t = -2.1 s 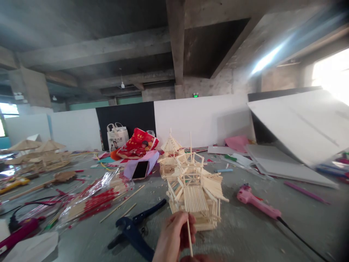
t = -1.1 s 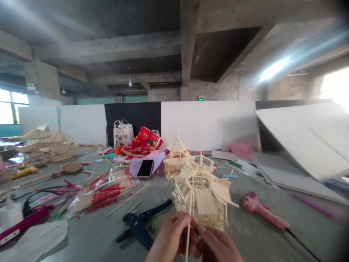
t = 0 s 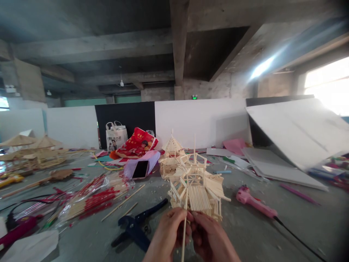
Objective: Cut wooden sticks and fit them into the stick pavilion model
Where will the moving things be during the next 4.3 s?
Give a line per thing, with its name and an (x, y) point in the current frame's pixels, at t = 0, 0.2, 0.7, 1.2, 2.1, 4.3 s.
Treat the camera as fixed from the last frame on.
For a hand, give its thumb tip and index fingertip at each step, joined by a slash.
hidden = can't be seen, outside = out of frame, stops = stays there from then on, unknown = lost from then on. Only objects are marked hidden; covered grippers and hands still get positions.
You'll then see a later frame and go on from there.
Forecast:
right hand: (192, 212)/(191, 223) (193, 213)/(191, 222) (189, 210)/(187, 218) (189, 209)/(188, 218) (189, 209)/(189, 217) outside/(137, 245)

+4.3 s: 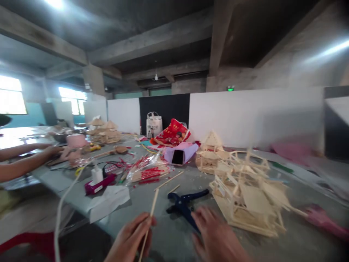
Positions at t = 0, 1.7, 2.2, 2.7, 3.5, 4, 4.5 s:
long wooden stick: hidden (164, 205) (169, 206) (166, 204) (164, 204) (158, 212) (153, 214)
dark blue cutting pliers: (183, 204) hidden hidden hidden (192, 223) (193, 223) (195, 228)

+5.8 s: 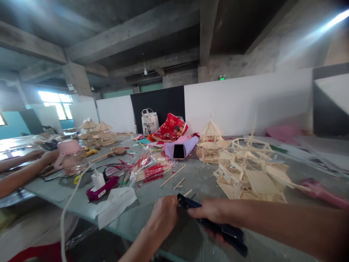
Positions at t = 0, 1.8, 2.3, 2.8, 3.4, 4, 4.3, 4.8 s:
long wooden stick: (169, 211) (158, 180) stops
dark blue cutting pliers: hidden hidden (198, 201) (190, 195) stops
short wooden stick piece: hidden hidden (192, 154) (243, 184) (253, 186) (248, 177) (244, 177) (244, 176)
left hand: (173, 207)/(177, 212) (211, 168)/(209, 165) (194, 156)/(193, 159) (246, 185)/(246, 193) (256, 190)/(249, 193) (253, 183)/(230, 174) (255, 182)/(237, 174) (259, 180)/(242, 177)

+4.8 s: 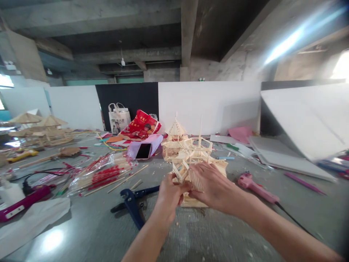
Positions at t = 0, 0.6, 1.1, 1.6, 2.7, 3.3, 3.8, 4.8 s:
left hand: (195, 180)/(186, 177) (194, 181)/(185, 183) (193, 181)/(186, 184) (191, 183)/(183, 181) (194, 184)/(186, 187) (193, 183)/(186, 187) (186, 182)/(176, 178) (192, 181)/(194, 194)

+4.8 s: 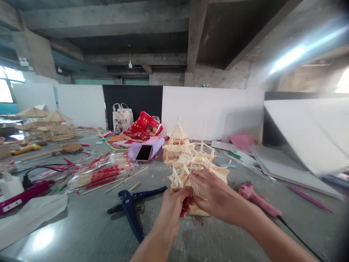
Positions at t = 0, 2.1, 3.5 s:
left hand: (193, 187)/(194, 200) (176, 190)/(194, 176) (173, 187)/(192, 177)
right hand: (195, 197)/(188, 180) (191, 199)/(182, 208) (192, 198)/(186, 198)

